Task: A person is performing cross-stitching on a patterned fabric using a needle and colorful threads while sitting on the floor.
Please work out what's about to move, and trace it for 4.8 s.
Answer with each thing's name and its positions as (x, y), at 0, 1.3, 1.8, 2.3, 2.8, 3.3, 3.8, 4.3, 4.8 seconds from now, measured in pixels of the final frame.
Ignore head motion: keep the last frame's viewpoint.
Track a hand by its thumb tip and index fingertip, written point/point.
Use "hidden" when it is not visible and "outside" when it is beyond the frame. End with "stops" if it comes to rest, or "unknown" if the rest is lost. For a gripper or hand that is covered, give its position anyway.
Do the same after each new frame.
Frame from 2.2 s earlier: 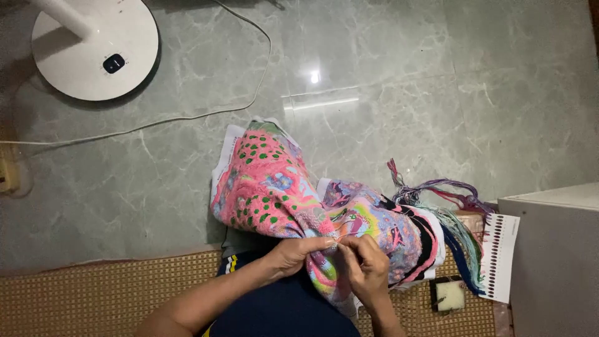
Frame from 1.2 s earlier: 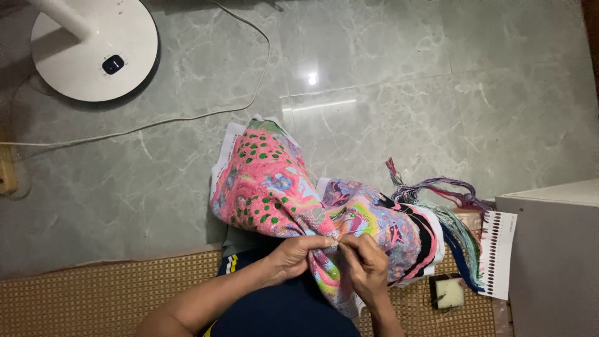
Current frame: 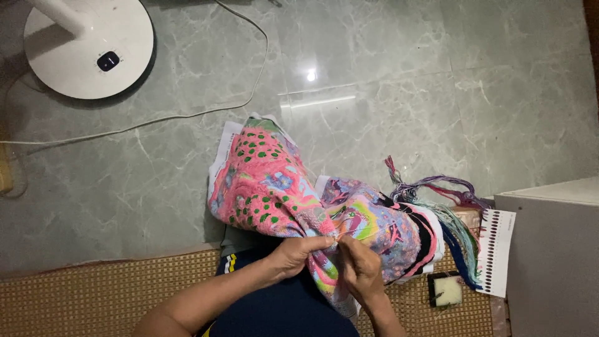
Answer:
sewing needle with pale thread: (337, 240) (445, 303) (407, 281) (370, 260) (333, 240) stops
right hand: (340, 250)/(336, 238) (434, 285)/(429, 273) unknown

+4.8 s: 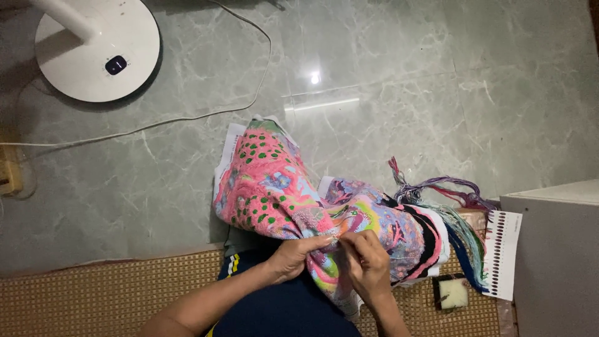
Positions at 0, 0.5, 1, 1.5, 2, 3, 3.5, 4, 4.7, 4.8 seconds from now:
sewing needle with pale thread: (338, 239) (337, 238) (336, 237) (335, 238) (340, 240) (430, 245) hidden hidden (346, 244) (337, 242)
right hand: (343, 244)/(340, 237) (345, 247)/(340, 237) (344, 246)/(338, 237) (339, 243)/(340, 239) (343, 243)/(342, 239) (463, 246)/(454, 249) unknown

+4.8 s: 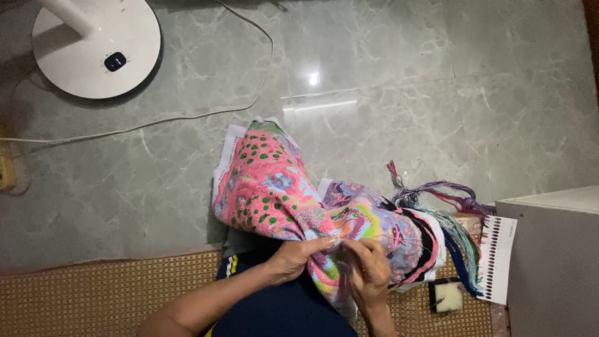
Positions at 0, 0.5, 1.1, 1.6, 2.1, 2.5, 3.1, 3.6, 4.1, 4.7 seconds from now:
right hand: (341, 254)/(344, 241) (345, 253)/(344, 237) (342, 250)/(343, 236) (347, 247)/(345, 235) (347, 248)/(345, 235) (344, 248)/(345, 233) (345, 241)/(346, 234) stops

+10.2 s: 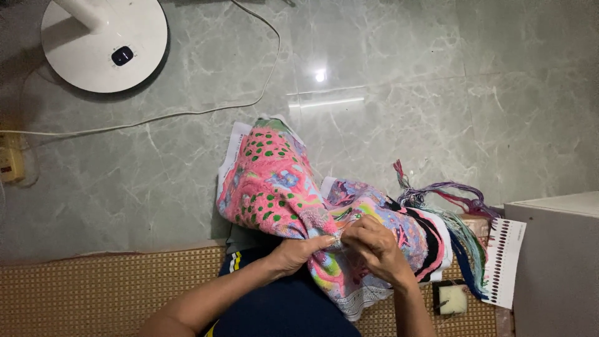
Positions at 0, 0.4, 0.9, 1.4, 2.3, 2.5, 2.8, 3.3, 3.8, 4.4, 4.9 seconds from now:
sewing needle with pale thread: (340, 238) (341, 239) (338, 234) (342, 252) hidden hidden hidden (499, 295) (341, 231) stops
right hand: (347, 244)/(342, 239) (347, 242)/(345, 241) (344, 244)/(343, 229) (347, 252)/(352, 253) unknown

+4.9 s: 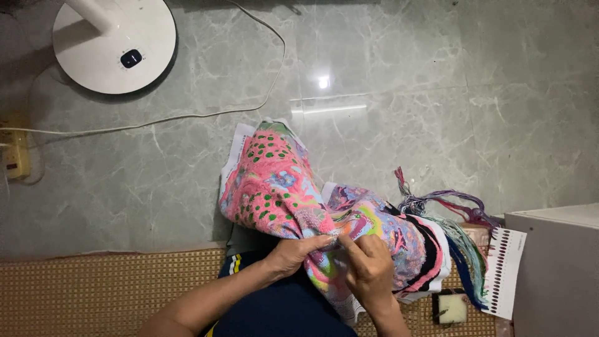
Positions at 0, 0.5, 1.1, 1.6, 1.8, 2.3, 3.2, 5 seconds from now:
sewing needle with pale thread: (337, 237) (338, 236) (336, 238) (335, 239) (335, 239) (338, 234) (332, 230) (352, 302)
right hand: (339, 250)/(340, 234) (338, 249)/(342, 233) (345, 252)/(340, 238) (349, 248)/(339, 238) (350, 248)/(339, 237) (345, 241)/(342, 237) (339, 235)/(346, 243) (341, 313)/(334, 299)

